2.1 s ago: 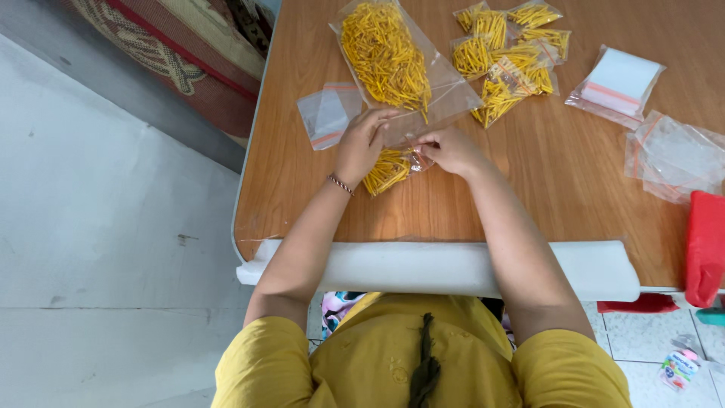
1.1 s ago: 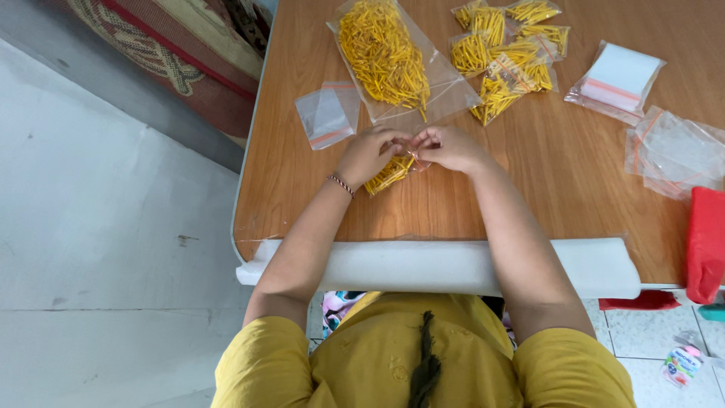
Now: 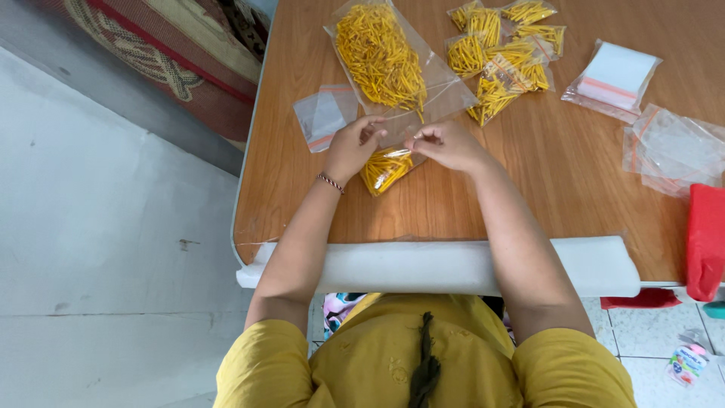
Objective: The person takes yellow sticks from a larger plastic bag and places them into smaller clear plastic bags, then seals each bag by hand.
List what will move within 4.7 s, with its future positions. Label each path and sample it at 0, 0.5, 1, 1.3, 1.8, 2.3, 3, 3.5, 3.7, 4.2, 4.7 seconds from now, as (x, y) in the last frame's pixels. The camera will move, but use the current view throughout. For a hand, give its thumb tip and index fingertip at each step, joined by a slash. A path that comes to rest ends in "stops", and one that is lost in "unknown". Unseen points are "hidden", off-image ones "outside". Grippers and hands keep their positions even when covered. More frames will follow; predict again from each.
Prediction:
small zip bag of yellow sticks: (390, 168) (411, 151) (385, 112) (402, 127) (405, 135) (406, 136) (406, 137) (407, 141) (406, 142) (408, 149) (409, 151)
left hand: (385, 135)/(385, 120) (415, 168)/(417, 150) (396, 124)/(390, 113) (408, 139)/(403, 130) (409, 150)/(405, 140) (410, 153)/(405, 141) (409, 153)/(406, 142) (411, 160)/(409, 147) (408, 159)/(407, 147) (408, 164)/(407, 153) (410, 160)/(407, 136)
right hand: (411, 147)/(411, 148) (421, 121)/(414, 114) (445, 96)/(442, 88) (441, 100)/(440, 86) (436, 111)/(442, 83) (441, 114)/(441, 110) (436, 115)/(437, 110) (431, 115)/(431, 114) (429, 118)/(429, 117) (422, 125)/(424, 122) (421, 125)/(419, 121)

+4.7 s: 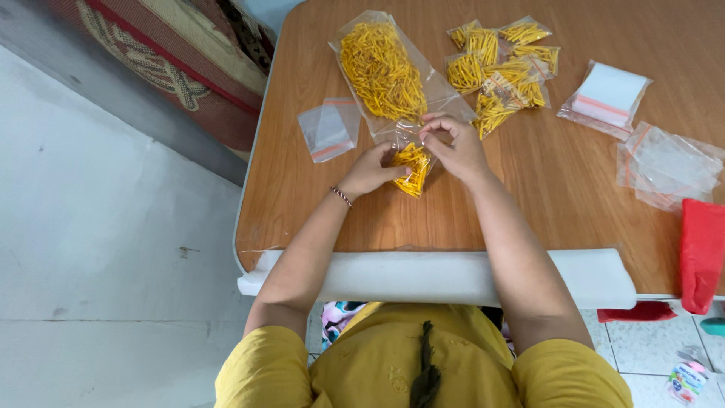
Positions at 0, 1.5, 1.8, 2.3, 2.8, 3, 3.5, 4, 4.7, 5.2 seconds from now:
small zip bag of yellow sticks: (411, 163) (403, 175) (404, 175) (403, 166) (400, 166) (401, 167) (402, 169) (404, 172) (401, 161) (402, 159)
left hand: (412, 172)/(409, 149) (402, 146)/(402, 142) (404, 150)/(402, 143) (393, 138)/(395, 135) (398, 141)/(393, 132) (398, 141)/(392, 133) (399, 142)/(397, 135) (405, 146)/(405, 138) (398, 141)/(399, 135) (399, 140)/(400, 135)
right hand: (423, 139)/(422, 134) (412, 150)/(410, 144) (410, 149)/(410, 144) (421, 144)/(419, 129) (417, 140)/(414, 131) (415, 142)/(413, 133) (416, 145)/(415, 140) (411, 151)/(411, 142) (425, 137)/(424, 129) (424, 147)/(423, 129)

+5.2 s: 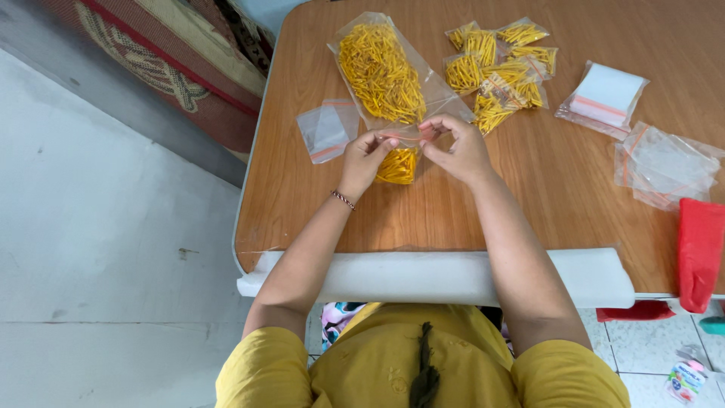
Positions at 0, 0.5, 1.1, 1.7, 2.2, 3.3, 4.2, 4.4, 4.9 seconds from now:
small zip bag of yellow sticks: (400, 159) (402, 160) (408, 162) (407, 164) (409, 165) (409, 171) (409, 155) (409, 159) (410, 162)
right hand: (421, 147)/(421, 129) (424, 140)/(422, 127) (422, 143)/(417, 122) (416, 146)/(410, 123) (413, 145)/(410, 121) (406, 152)/(402, 125) (429, 147)/(425, 119) (432, 144)/(427, 128) (433, 147)/(429, 138)

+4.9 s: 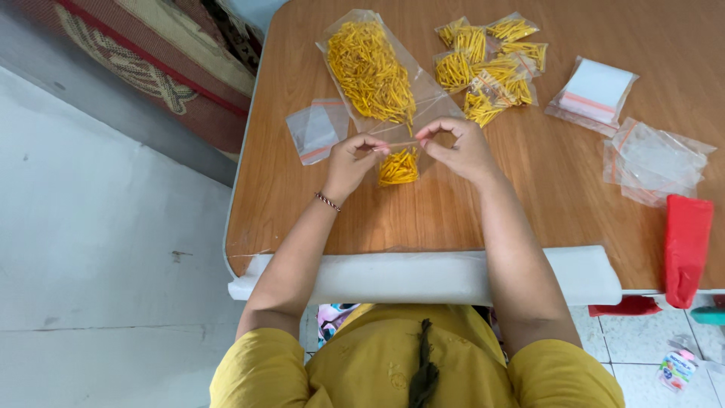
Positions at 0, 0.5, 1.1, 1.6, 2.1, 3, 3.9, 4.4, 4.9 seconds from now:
small zip bag of yellow sticks: (399, 162) (400, 168) (403, 169) (402, 168) (402, 170) (398, 167) (392, 170) (394, 173) (393, 176)
left hand: (389, 150)/(388, 144) (393, 154)/(392, 145) (394, 153)/(395, 148) (388, 156)/(390, 150) (386, 156)/(388, 152) (389, 150)/(390, 138) (388, 152)/(392, 132) (393, 154)/(394, 130) (391, 156)/(394, 137)
right hand: (421, 147)/(417, 139) (409, 161)/(406, 150) (412, 150)/(409, 146) (414, 151)/(410, 145) (408, 160)/(406, 151) (411, 152)/(408, 145) (400, 157)/(404, 149) stops

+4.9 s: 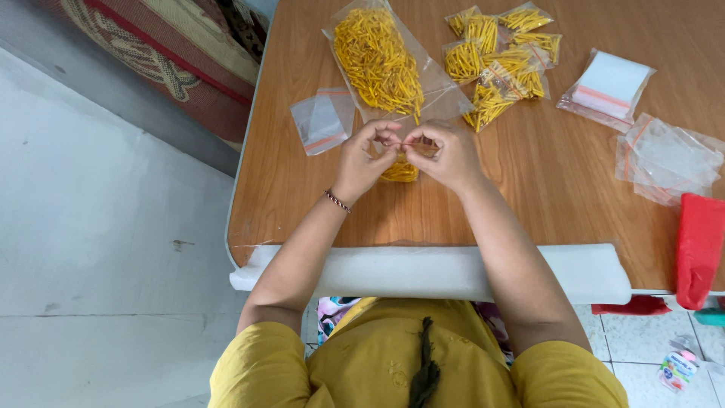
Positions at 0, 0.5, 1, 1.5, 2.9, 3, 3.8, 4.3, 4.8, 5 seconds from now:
small zip bag of yellow sticks: (399, 168) (398, 163) (395, 155) (427, 142) (489, 126) stops
loose pile of empty clear bags: (669, 158) (669, 158) (669, 158) (669, 158) (680, 159) (674, 156) (555, 147) (569, 146) (581, 146) (577, 147)
single empty clear zip bag: hidden hidden hidden hidden hidden hidden hidden (606, 124) (649, 122) outside
left hand: (398, 147)/(401, 128) (390, 139)/(393, 131) (386, 136)/(380, 124) (362, 121)/(368, 94) (412, 186)/(416, 157) (411, 186)/(415, 157) (414, 188)/(418, 158) (452, 199)/(472, 173) (563, 179)/(564, 151) (561, 185)/(573, 140)
right hand: (402, 147)/(408, 141) (409, 146)/(412, 140) (420, 139)/(423, 134) (451, 121)/(459, 119) (622, 137)/(631, 120) (617, 133)/(612, 135) (613, 122)/(610, 112) (636, 128)/(639, 107) (667, 135)/(688, 123) outside

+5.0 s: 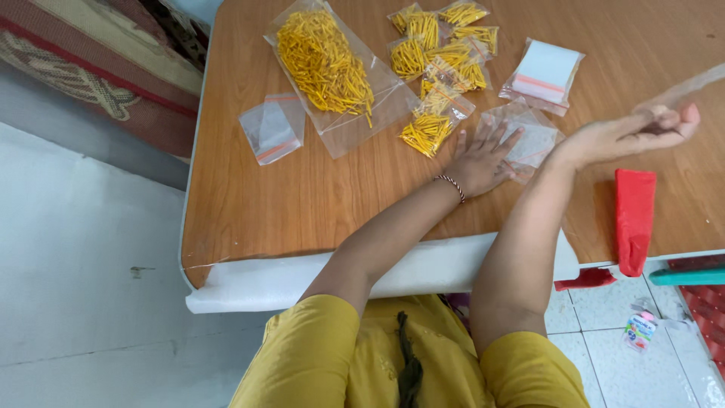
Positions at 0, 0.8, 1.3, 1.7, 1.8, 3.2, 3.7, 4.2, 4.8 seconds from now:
loose pile of empty clear bags: (523, 138) (509, 144) stops
single empty clear zip bag: (688, 88) (351, 112) (384, 116) (386, 112) (385, 112) (388, 115) (371, 116) (328, 124) (326, 120)
flat stack of red-striped zip bags: (272, 128) (272, 128) (272, 128) (272, 128) (272, 128) (280, 118) (256, 80) (498, 139) (550, 91)
left hand: (514, 175)/(521, 131) (367, 135)/(372, 134) (390, 163)/(373, 123) (367, 141)/(357, 123) (365, 141)/(354, 124) (285, 142)/(231, 108) (266, 89)/(209, 49) (489, 129)/(503, 72) (474, 64)/(458, 53)
right hand: (655, 120)/(689, 109) (364, 143)/(363, 137) (358, 148)/(361, 143) (369, 137)/(371, 132) (368, 137)/(371, 133) (371, 140)/(374, 135) (356, 142)/(359, 143) (314, 154)/(317, 156) (315, 148)/(315, 142)

